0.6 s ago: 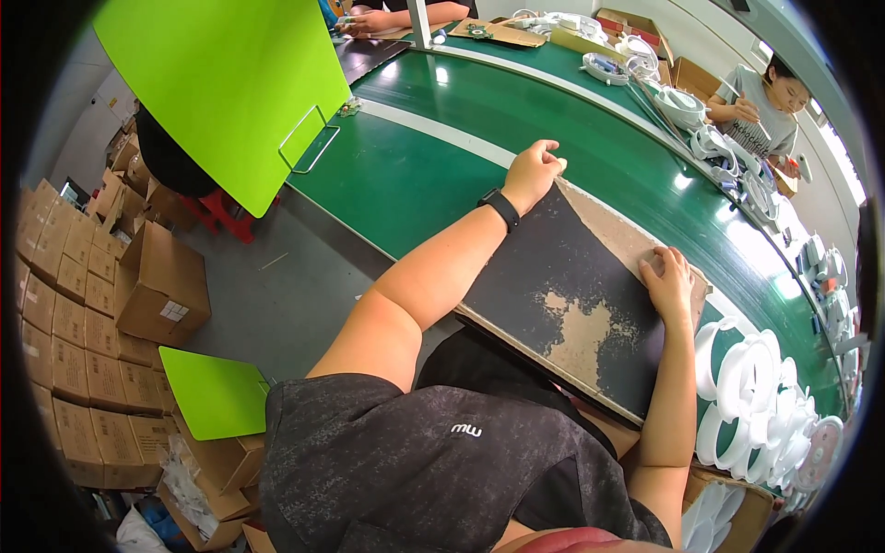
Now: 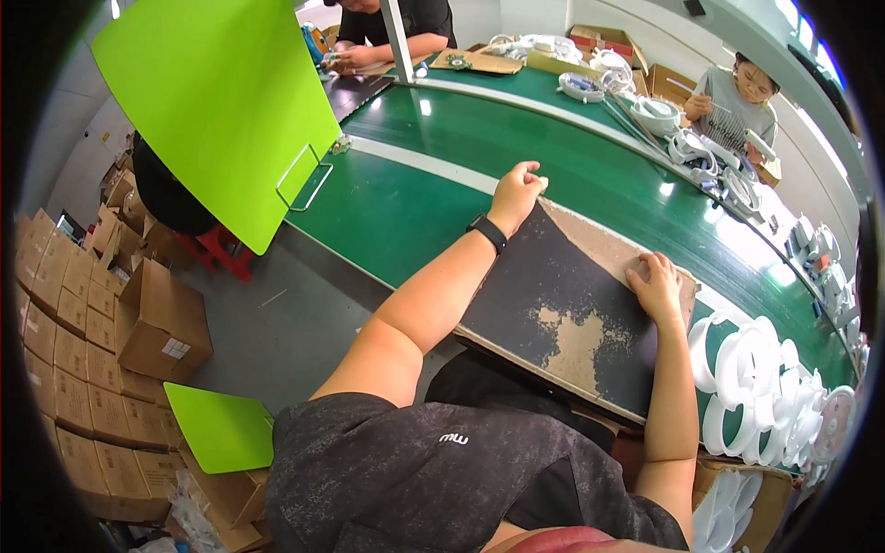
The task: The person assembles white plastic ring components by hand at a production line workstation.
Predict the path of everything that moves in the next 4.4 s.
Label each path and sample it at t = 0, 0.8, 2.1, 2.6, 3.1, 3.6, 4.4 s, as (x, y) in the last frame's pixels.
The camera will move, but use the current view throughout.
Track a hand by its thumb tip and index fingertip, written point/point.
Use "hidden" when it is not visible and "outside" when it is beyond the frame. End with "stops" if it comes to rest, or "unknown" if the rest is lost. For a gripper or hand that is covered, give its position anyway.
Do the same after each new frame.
white plastic ring assembly with red inner part: hidden hidden (369, 59) (369, 59) (369, 59) (369, 59) (418, 102)
left hand: (545, 181)/(540, 167) (541, 184)/(534, 170) (548, 188)/(546, 180) (550, 189)/(549, 183) (550, 190)/(549, 182) (549, 185)/(543, 176) (422, 119)/(419, 117)

